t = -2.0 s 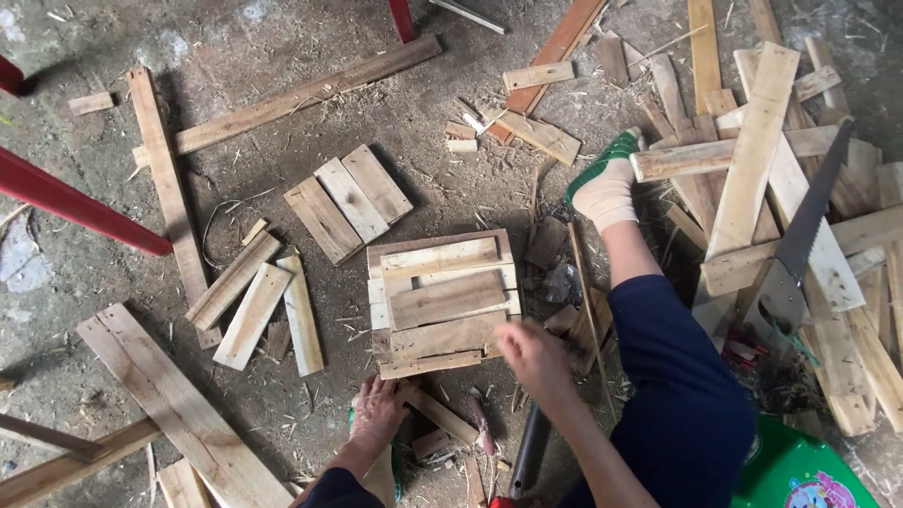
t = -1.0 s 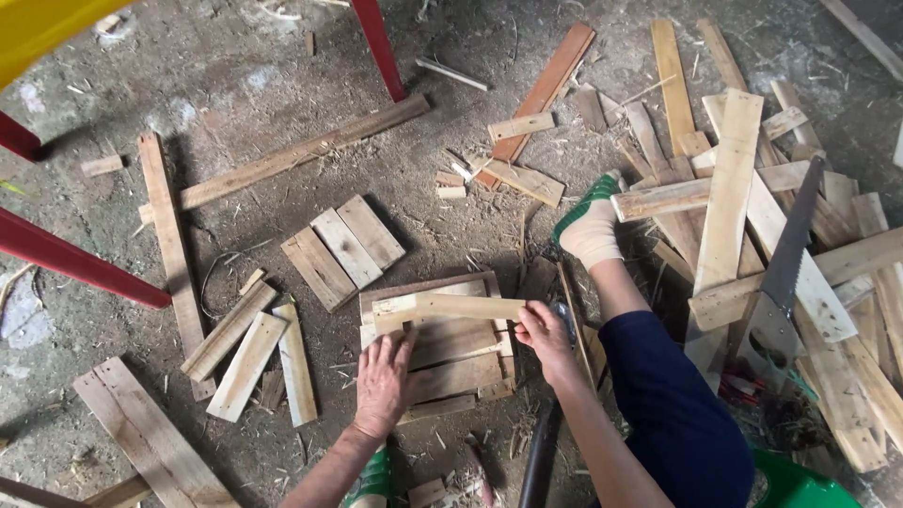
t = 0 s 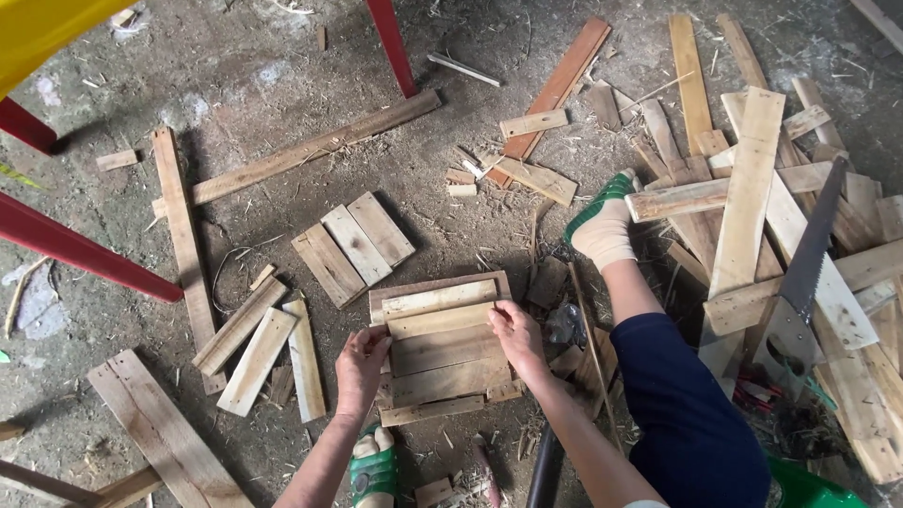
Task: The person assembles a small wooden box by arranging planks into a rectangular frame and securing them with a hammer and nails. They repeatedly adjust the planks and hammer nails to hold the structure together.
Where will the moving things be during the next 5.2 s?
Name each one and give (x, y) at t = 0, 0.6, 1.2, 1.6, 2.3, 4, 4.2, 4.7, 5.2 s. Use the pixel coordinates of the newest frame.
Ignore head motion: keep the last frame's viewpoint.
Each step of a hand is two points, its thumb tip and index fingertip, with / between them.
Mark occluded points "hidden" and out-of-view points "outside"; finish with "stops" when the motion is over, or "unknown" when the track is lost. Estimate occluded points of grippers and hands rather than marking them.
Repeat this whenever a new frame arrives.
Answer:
narrow tan wooden slat: (442, 320) (440, 321) (442, 323) (442, 321) (451, 470) (451, 425) (451, 425) (427, 429) (379, 459)
long thin stick: (593, 346) (593, 346) (593, 346) (593, 346) (593, 346) (573, 345) (538, 348) (530, 365) (530, 365)
left hand: (388, 344)/(385, 332) (387, 326)/(385, 332) (389, 329)/(388, 336) (390, 330)/(389, 336) (388, 463)/(395, 467) (378, 459)/(385, 464) (382, 459)/(386, 464) (390, 437)/(387, 412) (371, 461)/(372, 451)
right hand: (492, 317)/(493, 307) (491, 320)/(491, 304) (489, 323)/(493, 308) (486, 323)/(493, 305) (511, 462)/(510, 462) (593, 378)/(592, 369) (550, 380)/(549, 374) (474, 427)/(473, 424) (593, 280)/(580, 282)

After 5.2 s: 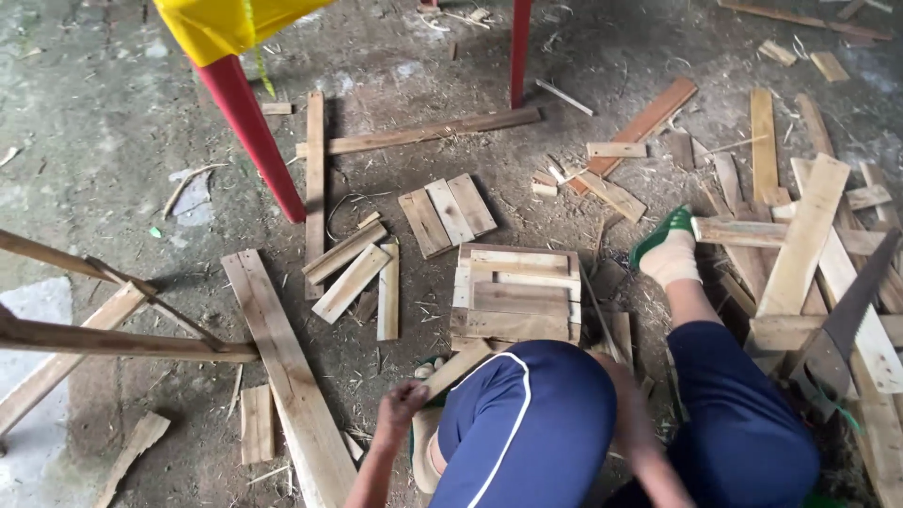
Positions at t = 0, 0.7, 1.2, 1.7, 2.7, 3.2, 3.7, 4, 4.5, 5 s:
narrow tan wooden slat: (454, 370) (366, 394) (366, 394) (366, 394) hidden hidden hidden hidden hidden hidden
yellowish plank with white edge: (388, 292) (388, 292) (404, 332) (429, 329) (521, 290) stops
left hand: (427, 391)/(428, 384) (390, 341)/(364, 334) (407, 374)/(422, 362) (412, 398)/(423, 401) (465, 287)/(461, 277) stops
right hand: (664, 268)/(652, 267) (646, 382)/(651, 341) (634, 248)/(642, 260) (486, 338)/(482, 322) (579, 298)/(584, 284) (573, 301)/(578, 287) (573, 296)/(578, 282) (573, 296)/(579, 282) (565, 299)/(577, 285) (560, 297)/(572, 289)

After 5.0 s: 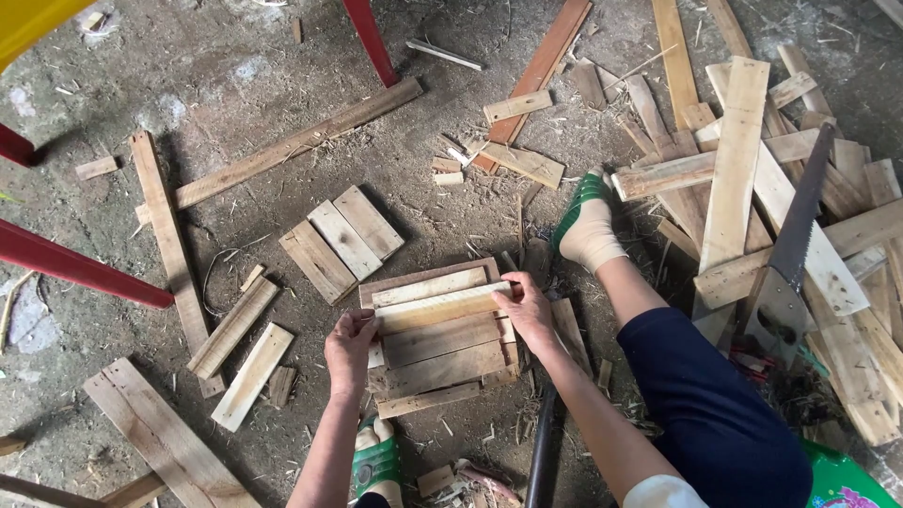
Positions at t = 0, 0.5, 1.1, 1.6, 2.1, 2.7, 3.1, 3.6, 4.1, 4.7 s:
yellowish plank with white edge: (442, 308) (442, 306) (448, 305) (479, 275) (486, 266) (466, 286) (434, 301) (434, 305) (430, 309) (428, 313)
short pale wooden slat: (429, 286) (429, 286) (429, 286) (422, 290) (416, 286) (405, 300) (414, 295) stops
left hand: (378, 322)/(372, 313) (364, 324)/(366, 316) (376, 328)/(375, 329) (398, 318)/(370, 309) (390, 313)/(362, 299) (385, 322)/(356, 311) (400, 372)/(390, 329) (396, 376)/(395, 335) (373, 344)/(359, 322) (367, 336)/(364, 337)
right hand: (493, 296)/(504, 281) (493, 295)/(502, 282) (498, 295)/(510, 282) (527, 283)/(536, 284) (537, 277)/(546, 278) (514, 288)/(520, 278) (488, 292)/(490, 279) (488, 293)/(486, 283) (483, 302)/(475, 284) (482, 306)/(471, 287)

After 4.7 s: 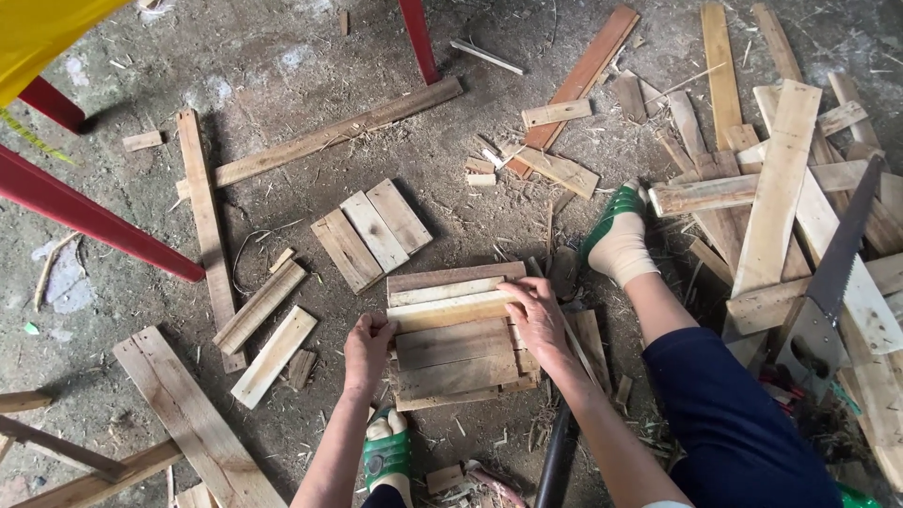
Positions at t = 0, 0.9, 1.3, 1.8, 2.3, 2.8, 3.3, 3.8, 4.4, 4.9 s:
narrow tan wooden slat: hidden (337, 455) (337, 455) (337, 455) (338, 437) (394, 370) (458, 344) (452, 344) stops
short grey-brown plank: (453, 343) (452, 347) (327, 354) (303, 398) stops
left hand: (392, 328)/(387, 328) (418, 357)/(399, 343) (272, 386)/(274, 381) (288, 456)/(274, 451) (331, 468)/(319, 452) (377, 398)/(371, 373) (409, 365)/(404, 340) (402, 372)/(401, 352) (403, 370)/(400, 349) (392, 364)/(390, 354)
right hand: (508, 309)/(499, 288) (507, 310)/(499, 287) (511, 313)/(502, 286) (511, 314)/(501, 288) (504, 322)/(499, 287) (506, 328)/(499, 289) (505, 338)/(507, 329) (497, 342)/(498, 329) (511, 340)/(503, 325) (518, 338)/(509, 324)

